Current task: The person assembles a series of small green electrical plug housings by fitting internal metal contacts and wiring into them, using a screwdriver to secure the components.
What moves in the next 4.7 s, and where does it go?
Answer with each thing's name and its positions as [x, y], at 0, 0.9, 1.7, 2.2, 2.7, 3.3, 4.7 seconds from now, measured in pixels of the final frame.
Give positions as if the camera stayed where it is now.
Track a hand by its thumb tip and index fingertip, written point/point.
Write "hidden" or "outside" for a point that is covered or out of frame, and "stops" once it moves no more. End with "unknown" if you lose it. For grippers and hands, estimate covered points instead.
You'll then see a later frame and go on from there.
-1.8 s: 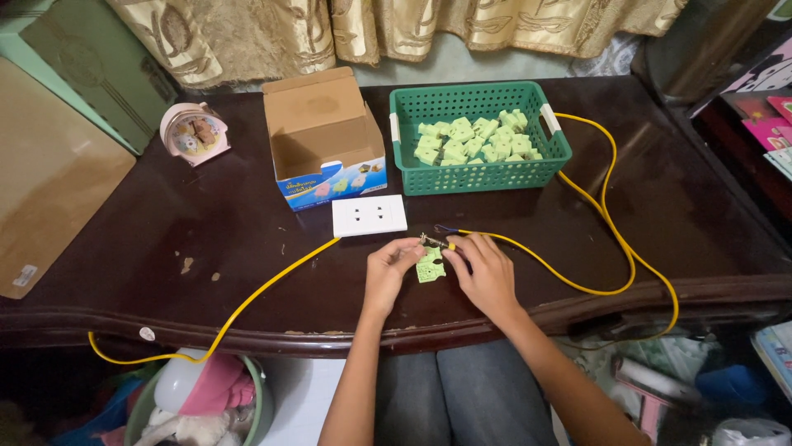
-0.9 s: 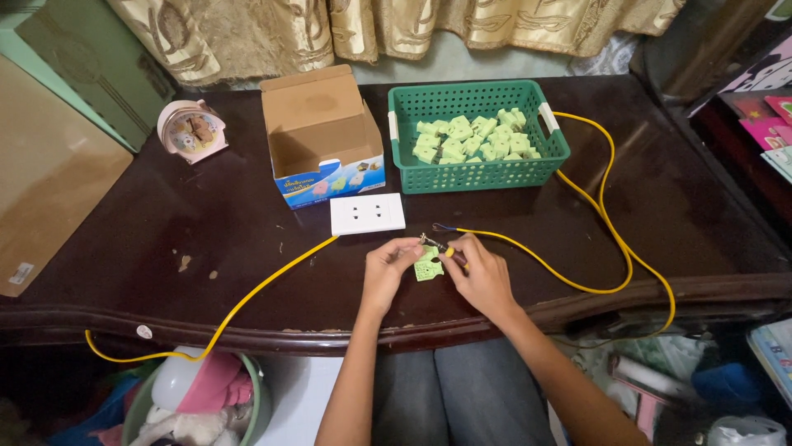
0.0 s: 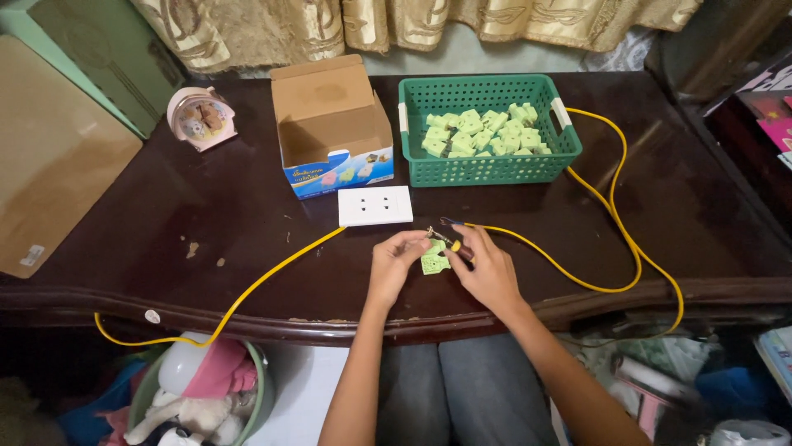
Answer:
metal plug pin: [427, 233] [428, 234] [430, 232] [431, 234] [431, 233] [431, 233] [421, 261]
left hand: [430, 245]/[430, 234] [430, 245]/[429, 234] [429, 245]/[430, 233] [432, 247]/[432, 235] [431, 245]/[432, 235] [430, 245]/[431, 234] [414, 264]/[422, 257]
right hand: [446, 253]/[453, 229] [450, 248]/[452, 238] [450, 251]/[460, 242] [446, 252]/[453, 234] [451, 250]/[456, 242] [454, 250]/[457, 246] [455, 243]/[462, 241]

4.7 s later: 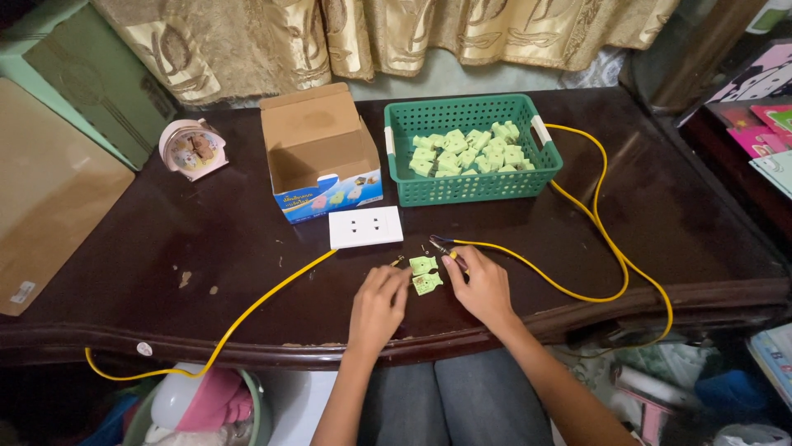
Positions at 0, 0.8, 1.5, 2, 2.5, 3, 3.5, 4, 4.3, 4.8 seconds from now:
metal plug pin: [397, 260] [398, 260] [405, 244] [418, 252] stops
left hand: [405, 283]/[413, 276] [395, 271]/[392, 269] [402, 256]/[403, 246] [415, 262]/[414, 252] [415, 263]/[415, 254] [418, 266]/[417, 257] stops
right hand: [445, 260]/[452, 257] [441, 270]/[450, 248] [441, 270]/[444, 256] [442, 276]/[451, 264] [441, 270]/[443, 259] [437, 276]/[443, 245] [441, 273]/[450, 263] [443, 266]/[443, 256] [435, 275]/[442, 249] [442, 274]/[454, 266]

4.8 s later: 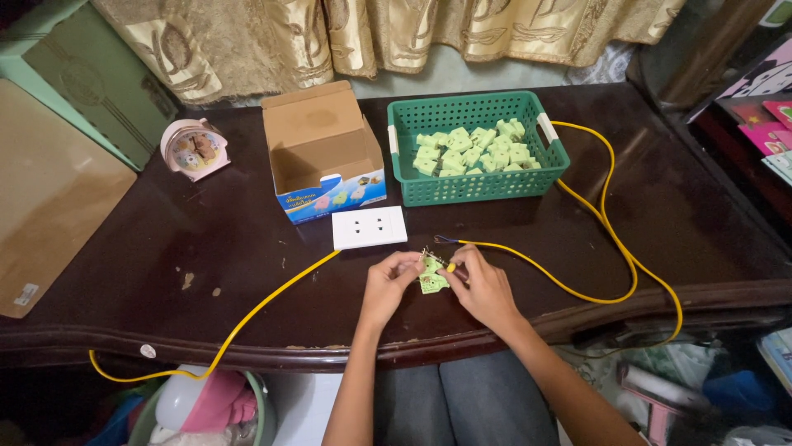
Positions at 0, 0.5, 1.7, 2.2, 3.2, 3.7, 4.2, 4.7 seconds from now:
red and yellow screwdriver: [452, 266] [450, 260] [452, 264] [451, 267] [453, 269] [451, 263] [451, 266] [462, 253]
metal plug pin: [423, 253] [420, 251] [422, 254] [421, 255] [423, 255] [420, 255] [419, 258] [417, 274]
left hand: [423, 266]/[424, 256] [422, 265]/[421, 255] [422, 266]/[422, 256] [422, 267]/[422, 258] [423, 270]/[424, 260] [421, 269]/[422, 259] [420, 270]/[421, 261] [417, 283]/[417, 273]
right hand: [444, 272]/[457, 264] [443, 263]/[445, 254] [440, 267]/[445, 250] [442, 273]/[450, 263] [446, 274]/[453, 264] [443, 267]/[446, 262] [443, 270]/[447, 267] [453, 255]/[459, 255]

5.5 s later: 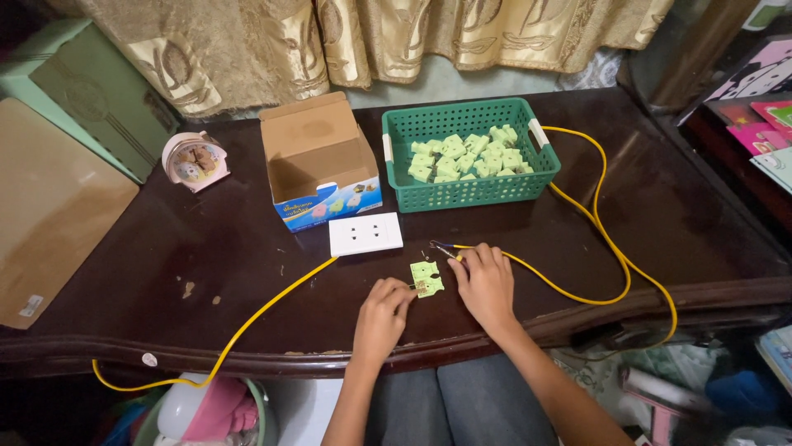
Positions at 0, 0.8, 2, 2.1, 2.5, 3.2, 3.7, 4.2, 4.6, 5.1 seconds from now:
red and yellow screwdriver: [459, 258] [475, 270] stops
green plug housing: [427, 279] [419, 277] [421, 282] [420, 281] [419, 282] [445, 268] [402, 263] [406, 258] [399, 243] [388, 244]
left hand: [410, 297]/[417, 297] [420, 296]/[418, 295] [389, 289]/[397, 267] [388, 289]/[396, 268] [387, 289]/[397, 269] [422, 275]/[420, 270] [404, 269]/[400, 268] [401, 263]/[404, 257] [404, 255]/[398, 244] [390, 253]/[390, 244]
right hand: [450, 262]/[461, 259] [419, 273]/[422, 265] [418, 292]/[418, 288] [418, 289]/[419, 284] [415, 292]/[416, 288] [443, 275]/[445, 263] [410, 259]/[403, 250] [415, 257]/[409, 253] [408, 259]/[403, 245] [420, 252]/[422, 252]

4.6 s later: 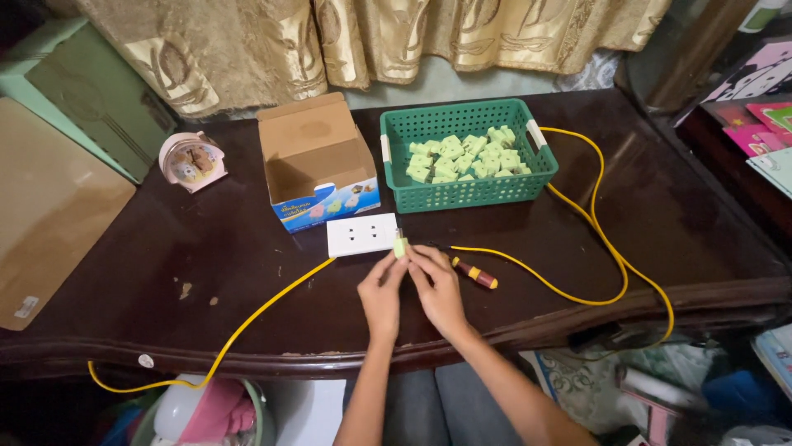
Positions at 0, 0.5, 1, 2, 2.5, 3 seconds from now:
red and yellow screwdriver: [473, 271] [473, 271] [473, 271] [459, 261] [433, 264] [427, 264]
right hand: [410, 264]/[405, 249] [421, 256]/[424, 256] [412, 250]/[411, 251] [451, 264]/[457, 247] [431, 275]/[434, 259] [429, 268]/[433, 266]

